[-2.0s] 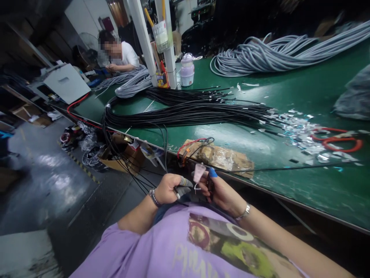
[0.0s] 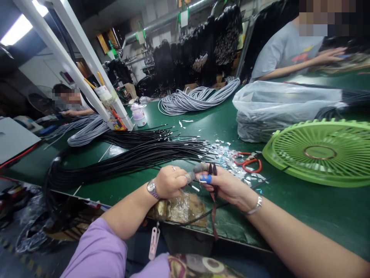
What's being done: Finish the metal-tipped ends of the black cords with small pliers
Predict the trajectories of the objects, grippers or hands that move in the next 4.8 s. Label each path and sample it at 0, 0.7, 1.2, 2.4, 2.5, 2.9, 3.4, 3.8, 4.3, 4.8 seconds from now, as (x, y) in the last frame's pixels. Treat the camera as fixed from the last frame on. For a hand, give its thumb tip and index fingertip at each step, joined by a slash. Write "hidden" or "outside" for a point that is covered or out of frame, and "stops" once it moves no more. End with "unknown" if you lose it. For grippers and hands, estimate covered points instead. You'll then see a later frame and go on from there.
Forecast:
small dark pliers with red strap: (213, 175) (205, 171) (206, 168) (200, 170) (200, 170) (200, 172) (200, 171) (200, 171) (200, 171) (205, 172)
black cord with metal-tipped ends: (193, 178) (186, 163) (186, 166) (189, 169) (189, 169) (189, 169) (189, 170) (190, 170) (190, 169) (190, 173)
left hand: (185, 185)/(189, 185) (189, 164)/(183, 170) (190, 164)/(185, 172) (192, 170)/(186, 175) (192, 170)/(185, 175) (191, 170)/(185, 174) (194, 170)/(186, 176) (194, 169)/(186, 177) (193, 170)/(186, 176) (193, 173)/(188, 177)
right hand: (197, 178)/(196, 174) (196, 172)/(194, 175) (206, 170)/(199, 163) (204, 171)/(198, 171) (205, 172)/(197, 170) (207, 173)/(199, 172) (205, 174)/(198, 172) (206, 173)/(199, 173) (206, 173)/(197, 170) (193, 174)/(196, 177)

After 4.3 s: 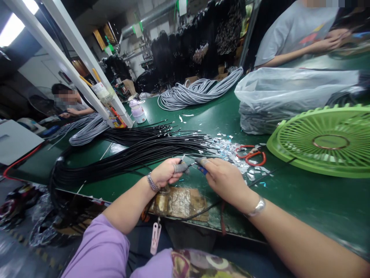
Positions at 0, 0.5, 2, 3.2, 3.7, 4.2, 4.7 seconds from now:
small dark pliers with red strap: (201, 166) (205, 167) (198, 163) (197, 164) (206, 164) (208, 163) (202, 168)
left hand: (193, 165)/(186, 172) (193, 168)/(188, 172) (187, 167)/(185, 168) (186, 167)/(184, 169) (188, 164)/(184, 166) (189, 172)/(189, 174) (183, 168)/(185, 169)
right hand: (206, 167)/(198, 165) (193, 169)/(196, 172) (205, 164)/(192, 160) (205, 166)/(192, 163) (197, 164)/(194, 161) (194, 165)/(200, 170) (197, 164)/(196, 175)

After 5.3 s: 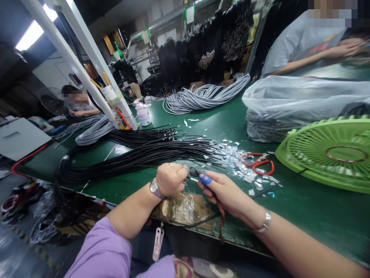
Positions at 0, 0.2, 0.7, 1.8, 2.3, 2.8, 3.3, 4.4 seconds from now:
small dark pliers with red strap: (205, 182) (205, 182) (206, 182) (206, 176) (204, 177) (205, 176) (206, 177) (212, 168)
left hand: (181, 175)/(185, 175) (181, 175)/(185, 175) (183, 173)/(187, 172) (186, 177)/(186, 179) (184, 180)/(190, 177) (186, 181)/(188, 179) (187, 183)/(190, 179) (193, 181)/(189, 182)
right hand: (197, 174)/(201, 187) (196, 175)/(200, 186) (196, 174)/(202, 185) (205, 174)/(209, 178) (206, 174)/(209, 179) (206, 174)/(210, 182) (203, 174)/(211, 182) (202, 171)/(203, 172)

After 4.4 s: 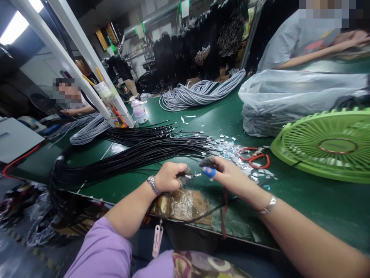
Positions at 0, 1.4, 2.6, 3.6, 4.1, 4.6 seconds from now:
left hand: (191, 177)/(187, 179) (198, 172)/(189, 175) (193, 176)/(189, 179) (185, 175)/(188, 176) (197, 167)/(191, 174) (196, 170)/(190, 176)
right hand: (200, 168)/(201, 168) (200, 165)/(202, 172) (200, 170)/(202, 174) (198, 173)/(203, 176) (199, 172)/(197, 165) (198, 172)/(196, 171)

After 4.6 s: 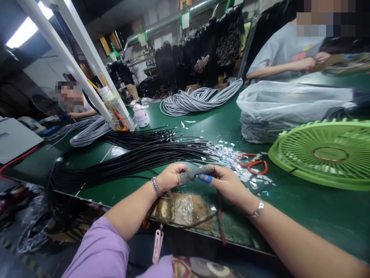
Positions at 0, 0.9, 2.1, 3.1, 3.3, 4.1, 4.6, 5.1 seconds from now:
small dark pliers with red strap: (213, 175) (215, 173) (208, 172) (203, 173) stops
black cord with metal-tipped ends: (193, 175) (194, 176) (193, 171) (190, 171) (190, 171) (190, 171) (190, 173) (186, 167)
left hand: (197, 175)/(190, 180) (197, 176)/(190, 182) (196, 171)/(189, 177) (200, 172)/(190, 173) (200, 173)/(190, 174) (198, 171)/(190, 175) (197, 172)/(189, 175) (189, 165)/(185, 170)
right hand: (198, 176)/(196, 175) (200, 171)/(198, 177) (197, 168)/(199, 174) (198, 175)/(196, 176) (199, 176)/(197, 178) (200, 176)/(195, 172) (203, 177)/(199, 179) (199, 174)/(195, 177)

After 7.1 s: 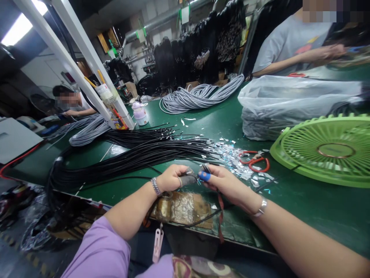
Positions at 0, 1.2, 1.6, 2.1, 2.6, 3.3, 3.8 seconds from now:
left hand: (201, 182)/(191, 183) (194, 172)/(190, 176) (194, 172)/(188, 176) (194, 173)/(189, 177) (197, 174)/(189, 178) (197, 174)/(189, 178) (200, 186)/(190, 185)
right hand: (195, 174)/(204, 179) (197, 175)/(197, 176) (197, 174)/(198, 176) (195, 173)/(198, 179) (195, 175)/(199, 176) (198, 177)/(204, 182) (202, 185)/(206, 186)

